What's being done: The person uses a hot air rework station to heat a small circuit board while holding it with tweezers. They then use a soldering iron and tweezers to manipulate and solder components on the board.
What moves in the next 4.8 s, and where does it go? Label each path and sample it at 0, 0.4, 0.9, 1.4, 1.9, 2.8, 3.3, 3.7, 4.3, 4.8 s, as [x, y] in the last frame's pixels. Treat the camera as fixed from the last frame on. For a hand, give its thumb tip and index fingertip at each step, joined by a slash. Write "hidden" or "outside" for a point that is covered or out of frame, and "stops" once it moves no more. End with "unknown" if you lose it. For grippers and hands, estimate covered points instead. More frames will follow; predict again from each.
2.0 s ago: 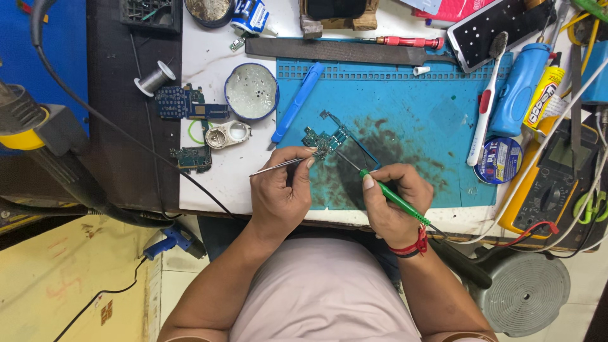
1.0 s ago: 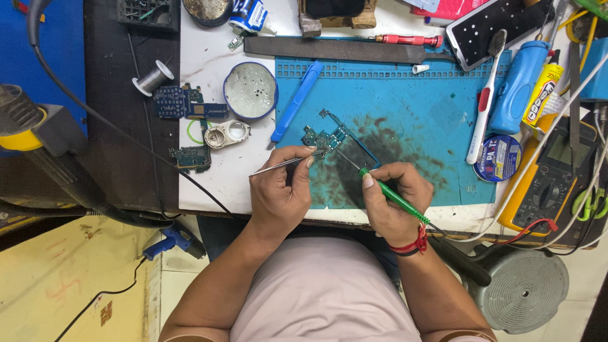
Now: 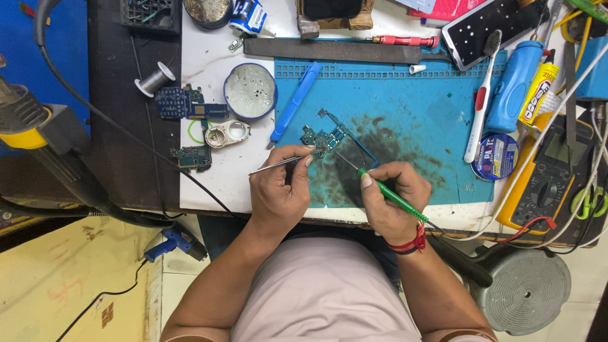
metal tweezers: [284, 162] [285, 162] [284, 163] [284, 162] [285, 160] [285, 161] [285, 160] [279, 162] [258, 165] [256, 163]
green soldering iron: [381, 188] [382, 187] [382, 187] [380, 185] [380, 185] [378, 184] [380, 181] [373, 167] [351, 166] [348, 153]
teal circuit board with long narrow arm: [327, 140] [327, 140] [327, 140] [327, 140] [327, 140] [327, 140] [327, 140] [327, 140] [321, 156] [330, 147]
left hand: [308, 156]/[306, 150] [308, 157]/[305, 151] [308, 157]/[305, 151] [308, 156]/[305, 150] [308, 156]/[305, 150] [308, 156]/[306, 150] [308, 156]/[306, 150] [306, 157]/[304, 148] [283, 159]/[276, 148] [283, 159]/[273, 147]
right hand: [368, 173]/[376, 174] [369, 173]/[376, 173] [368, 174]/[374, 174] [367, 171]/[373, 171] [366, 171]/[372, 171] [365, 170]/[371, 169] [366, 170]/[372, 167] [353, 168]/[364, 147] [338, 174]/[342, 147] [333, 160]/[341, 132]

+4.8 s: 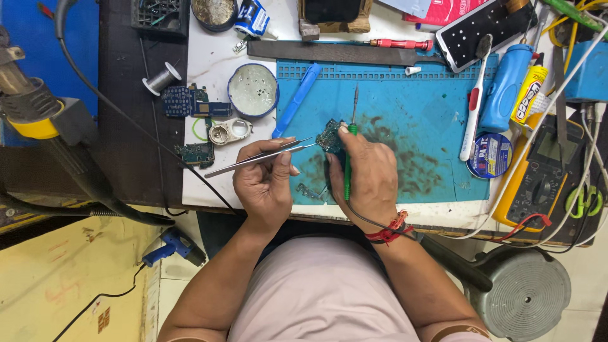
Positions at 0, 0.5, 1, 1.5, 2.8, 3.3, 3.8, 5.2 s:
metal tweezers: [260, 158] [216, 124] [218, 122] [215, 123] [235, 147] [277, 160] stops
green soldering iron: [350, 150] [357, 154] [356, 150] [357, 151] [368, 160] [371, 186] stops
left hand: [287, 154]/[277, 143] [244, 114]/[237, 106] [246, 112]/[239, 106] [243, 114]/[237, 107] [268, 137]/[262, 132] [303, 154]/[301, 149] stops
right hand: [335, 158]/[343, 129] [331, 161]/[347, 134] [329, 161]/[344, 132] [330, 161]/[346, 132] [366, 163]/[365, 136] [360, 179]/[366, 173] [356, 179]/[361, 178] [356, 178]/[361, 177]

